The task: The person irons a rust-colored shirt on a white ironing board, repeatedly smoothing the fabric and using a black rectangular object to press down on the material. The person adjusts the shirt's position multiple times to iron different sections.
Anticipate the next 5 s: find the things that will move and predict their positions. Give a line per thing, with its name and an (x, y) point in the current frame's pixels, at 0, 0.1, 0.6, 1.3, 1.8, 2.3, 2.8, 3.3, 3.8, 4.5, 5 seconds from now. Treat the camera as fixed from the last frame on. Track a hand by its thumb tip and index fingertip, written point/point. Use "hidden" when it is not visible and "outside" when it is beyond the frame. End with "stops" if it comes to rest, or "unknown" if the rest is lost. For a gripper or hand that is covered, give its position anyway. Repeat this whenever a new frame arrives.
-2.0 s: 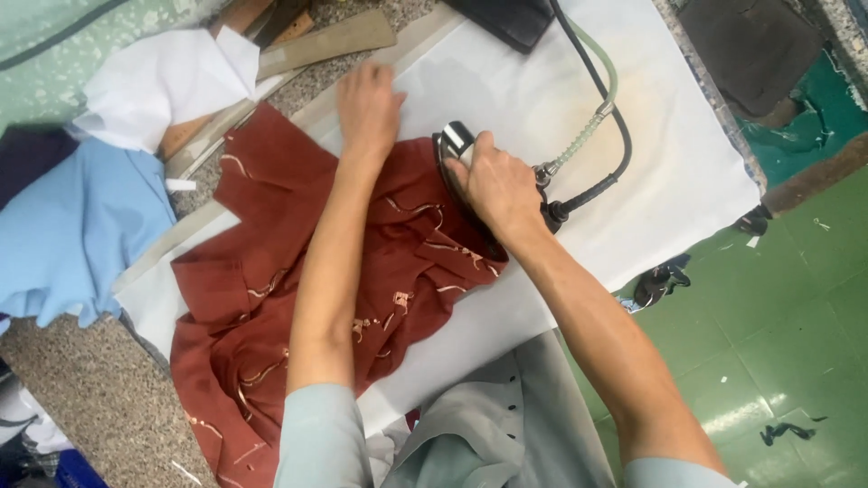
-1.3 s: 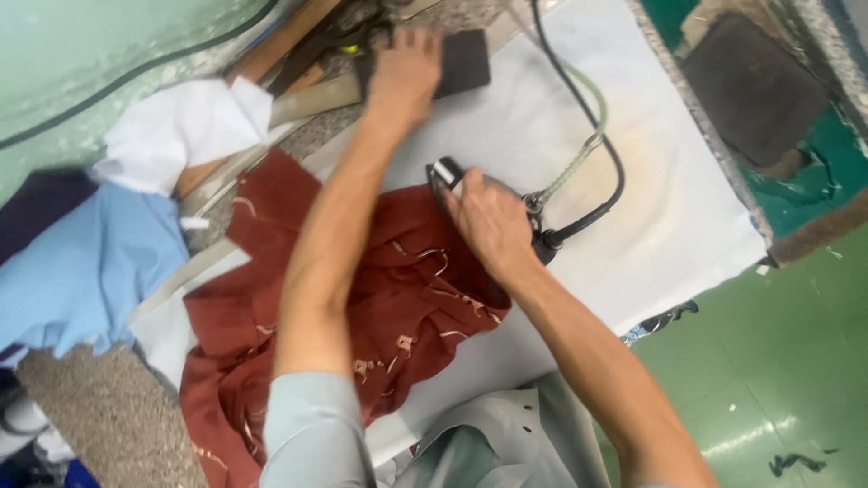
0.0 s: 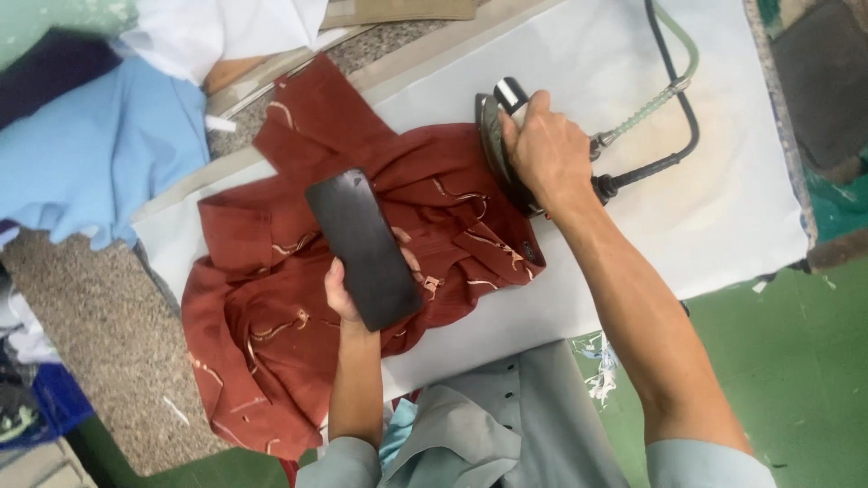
rust-colored patterned shirt: (332, 278) (332, 278) (332, 278) (332, 278) (332, 278) (332, 278) (332, 278) (332, 278) (332, 278) (342, 249) (352, 272)
steam iron: (536, 156) (534, 145) (545, 171) (757, 96) stops
black rectangular pressing block: (364, 249) (358, 262) (434, 224) (542, 150) (525, 158) (531, 164) (588, 177) (613, 210) (578, 165) (589, 180) (672, 252)
left hand: (336, 262)/(394, 231) (336, 275)/(393, 245) (368, 220)/(404, 179) (547, 144)/(505, 105) (449, 164)/(431, 131) (470, 166)/(456, 123) (468, 168)/(456, 125) (469, 164)/(457, 124) (492, 151)/(474, 120) (490, 160)/(478, 152) (487, 295)/(489, 287)
right hand: (500, 116)/(531, 123) (496, 100)/(530, 110) (509, 137)/(535, 136) (747, 87)/(800, 40) (496, 156)/(516, 106) (496, 177)/(508, 134) (556, 206)/(549, 148) (571, 236)/(567, 189) (522, 203)/(514, 173) (526, 197)/(527, 180) (605, 229)/(610, 217)

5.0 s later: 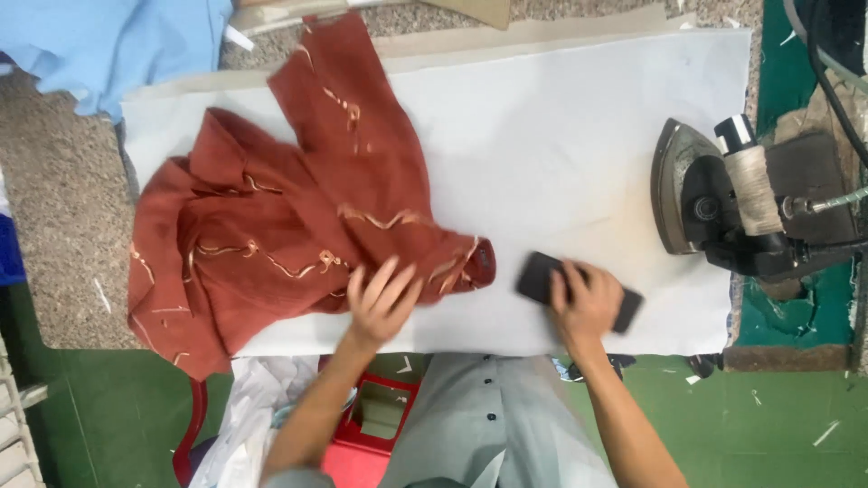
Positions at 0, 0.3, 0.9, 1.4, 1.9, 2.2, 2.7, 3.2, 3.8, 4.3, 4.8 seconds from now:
rust-colored patterned shirt: (298, 210) (285, 217) (273, 241) (283, 255) (287, 249) (293, 240) (290, 242) (286, 248) (144, 302) (284, 269) (294, 263)
black rectangular pressing block: (579, 291) (562, 144) stops
left hand: (420, 280)/(425, 274) (407, 279)/(409, 271) (391, 307)/(391, 306) (432, 311)/(434, 308) (454, 322)/(449, 317) (453, 296)/(456, 300) (428, 316)/(417, 268) (466, 290)/(453, 271) (21, 470)/(13, 439) (435, 277)/(430, 268) (451, 270)/(444, 265)
right hand: (552, 263)/(560, 254) (468, 275)/(489, 242) (446, 301)/(453, 315) (467, 294)/(460, 296) (474, 285)/(464, 289) (474, 288)/(468, 292) (475, 276)/(467, 283) (462, 284)/(460, 289) (185, 356)/(199, 352) (496, 262)/(501, 244) (466, 280)/(471, 240)

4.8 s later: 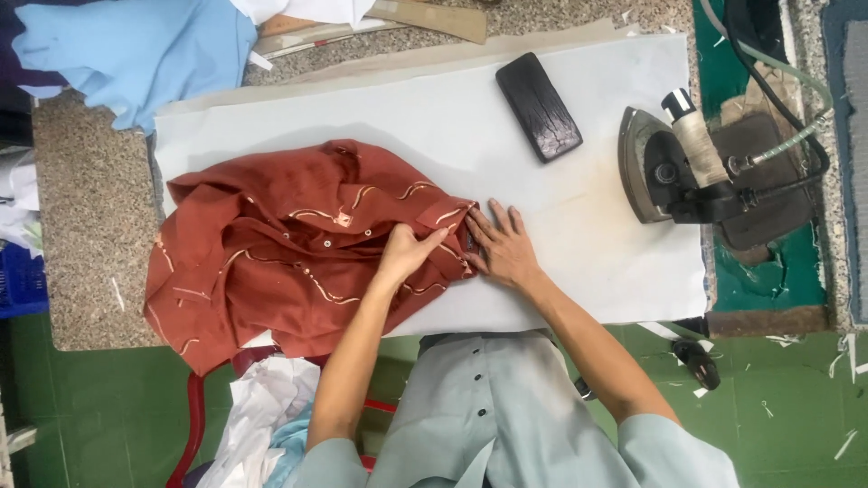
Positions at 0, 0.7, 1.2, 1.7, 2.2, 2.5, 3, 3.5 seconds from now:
steam iron: (678, 167) (679, 165) (630, 217) (520, 267) (523, 274) (524, 269) (524, 252) (603, 246)
right hand: (463, 254)/(466, 217) (705, 187)/(723, 179) (610, 208)/(622, 185) (481, 262)/(511, 255) (489, 262)/(517, 257) (490, 257)/(518, 253) (488, 240)/(517, 238) (575, 229)/(608, 228)

